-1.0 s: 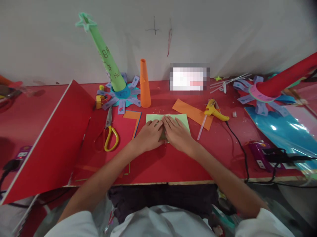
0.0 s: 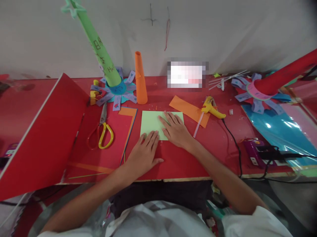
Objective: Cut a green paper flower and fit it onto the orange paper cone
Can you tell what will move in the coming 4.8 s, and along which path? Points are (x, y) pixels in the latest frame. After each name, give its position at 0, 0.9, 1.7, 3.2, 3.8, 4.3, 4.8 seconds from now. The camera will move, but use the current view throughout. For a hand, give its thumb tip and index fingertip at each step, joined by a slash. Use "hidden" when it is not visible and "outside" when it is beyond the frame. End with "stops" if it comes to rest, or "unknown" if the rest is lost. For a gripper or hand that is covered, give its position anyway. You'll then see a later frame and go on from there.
light green paper sheet: (162, 125) (163, 125) (163, 125) (164, 125) (162, 124) (163, 123) (157, 117)
left hand: (163, 157)/(159, 137) (151, 126)/(154, 120) (156, 128)/(160, 117) (156, 128)/(160, 117) (161, 136)/(159, 129) (160, 136)/(166, 134) (148, 122)/(155, 119)
right hand: (164, 128)/(159, 117) (163, 128)/(159, 117) (163, 152)/(158, 133) (176, 143)/(176, 140) (165, 135)/(162, 132) (169, 123)/(166, 126) (171, 122)/(168, 121)

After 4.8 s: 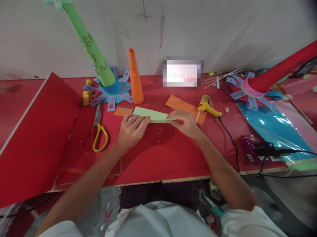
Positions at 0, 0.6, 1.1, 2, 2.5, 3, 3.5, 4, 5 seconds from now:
light green paper sheet: (154, 117) (149, 119) (147, 119) (155, 118) (163, 104) (154, 122) (156, 124) (155, 124) (159, 121)
left hand: (144, 123)/(151, 119) (151, 124)/(153, 127) (153, 127)/(155, 129) (135, 119)/(136, 122) (138, 111)/(146, 115) (142, 116)/(142, 115) (150, 119)/(145, 110) (152, 126)/(153, 124) (135, 113)/(136, 115)
right hand: (168, 122)/(164, 121) (162, 123)/(157, 126) (158, 126)/(156, 129) (174, 110)/(172, 114) (189, 103)/(188, 107) (172, 113)/(166, 120) (163, 121)/(170, 125) (162, 119)/(168, 127) (165, 116)/(172, 124)

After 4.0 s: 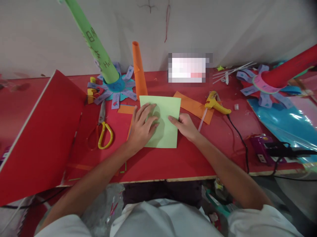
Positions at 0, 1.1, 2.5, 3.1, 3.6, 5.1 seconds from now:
left hand: (157, 123)/(158, 122) (139, 110)/(140, 112) (148, 109)/(146, 110) (144, 108)/(138, 116) stops
right hand: (167, 116)/(173, 125) (171, 113)/(177, 121) (172, 113)/(173, 116) (172, 112)/(175, 117) (173, 110)/(178, 116) (176, 109)/(177, 113)

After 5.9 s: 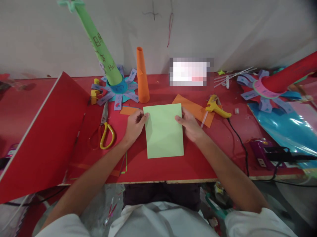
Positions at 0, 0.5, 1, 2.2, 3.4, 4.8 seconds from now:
light green paper sheet: (164, 131) (166, 134) (164, 134) (163, 140) (157, 127) (146, 109)
left hand: (150, 112)/(142, 121) (152, 117)/(144, 124) (149, 116)/(143, 123) (154, 106)/(159, 104) (166, 101)/(163, 106) (147, 81)/(142, 90)
right hand: (174, 116)/(172, 109) (169, 118)/(174, 113) (174, 113)/(175, 116) (174, 113)/(182, 124) (170, 117)/(173, 116) (176, 120)/(168, 128)

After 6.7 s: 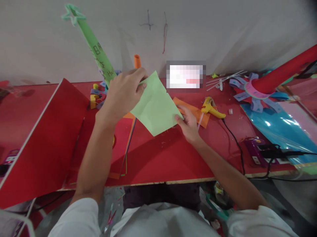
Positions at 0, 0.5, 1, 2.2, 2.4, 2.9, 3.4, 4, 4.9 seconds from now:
light green paper sheet: (155, 105) (153, 109) (163, 111) (163, 121) (163, 121) (165, 126) (165, 126) (166, 127) (175, 116)
left hand: (144, 85)/(146, 84) (146, 90)/(151, 88) (160, 96)/(168, 92) (173, 107)/(172, 108) (173, 108)/(172, 109) (174, 112)/(174, 115) (174, 112)/(175, 115) (175, 113)/(175, 116) (168, 106)/(169, 108)
right hand: (175, 116)/(175, 108) (173, 121)/(166, 120) (179, 117)/(180, 121) (174, 115)/(178, 120) (174, 116)/(177, 120) (178, 113)/(180, 121) (178, 113)/(181, 122) (179, 113)/(182, 122) (191, 105)/(194, 117)

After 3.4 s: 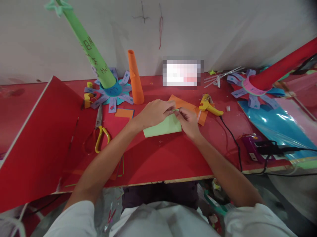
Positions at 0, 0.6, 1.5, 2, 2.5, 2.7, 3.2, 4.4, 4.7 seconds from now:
light green paper sheet: (162, 125) (163, 126) (172, 114) (162, 121) stops
left hand: (171, 110)/(172, 113) (172, 111)/(172, 114) (165, 104)/(165, 106) (151, 116)/(150, 112) (149, 116)/(149, 114) stops
right hand: (174, 111)/(178, 120) (176, 111)/(179, 120) (188, 103)/(192, 115) (175, 109)/(180, 118) (173, 111)/(171, 112) (173, 111)/(170, 111) (172, 111)/(171, 111) (174, 110)/(174, 110) (173, 111)/(176, 113)

